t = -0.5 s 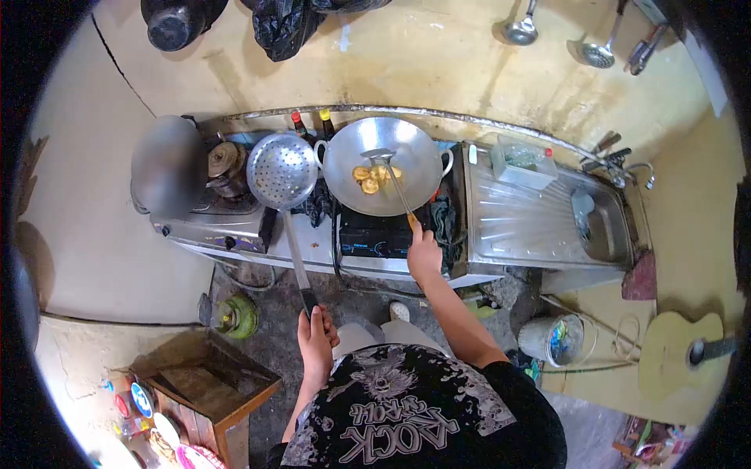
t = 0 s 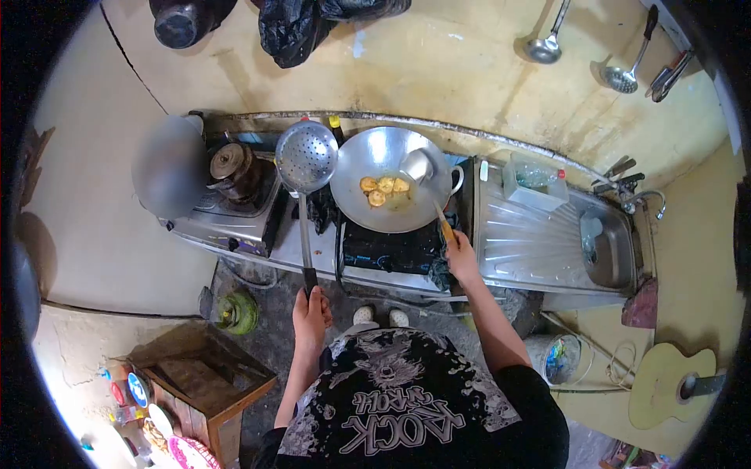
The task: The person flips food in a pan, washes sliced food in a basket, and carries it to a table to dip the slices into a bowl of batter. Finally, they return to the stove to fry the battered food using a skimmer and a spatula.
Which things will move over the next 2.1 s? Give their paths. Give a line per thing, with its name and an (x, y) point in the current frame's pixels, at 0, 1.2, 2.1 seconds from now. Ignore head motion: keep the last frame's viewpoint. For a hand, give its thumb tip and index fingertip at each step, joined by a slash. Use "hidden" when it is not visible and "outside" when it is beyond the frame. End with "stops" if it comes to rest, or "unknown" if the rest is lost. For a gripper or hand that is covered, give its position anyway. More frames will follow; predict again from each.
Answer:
perforated metal skimmer: (305, 182) (363, 185) (348, 172)
metal spatula with wooden handle: (432, 196) (423, 198) (416, 207)
golden fried food piece: (400, 185) (391, 169) (365, 160)
left hand: (316, 288)/(321, 294) (352, 249)/(356, 257) (338, 240)/(343, 247)
right hand: (449, 240)/(453, 231) (464, 229)/(463, 230) (446, 230)/(448, 225)

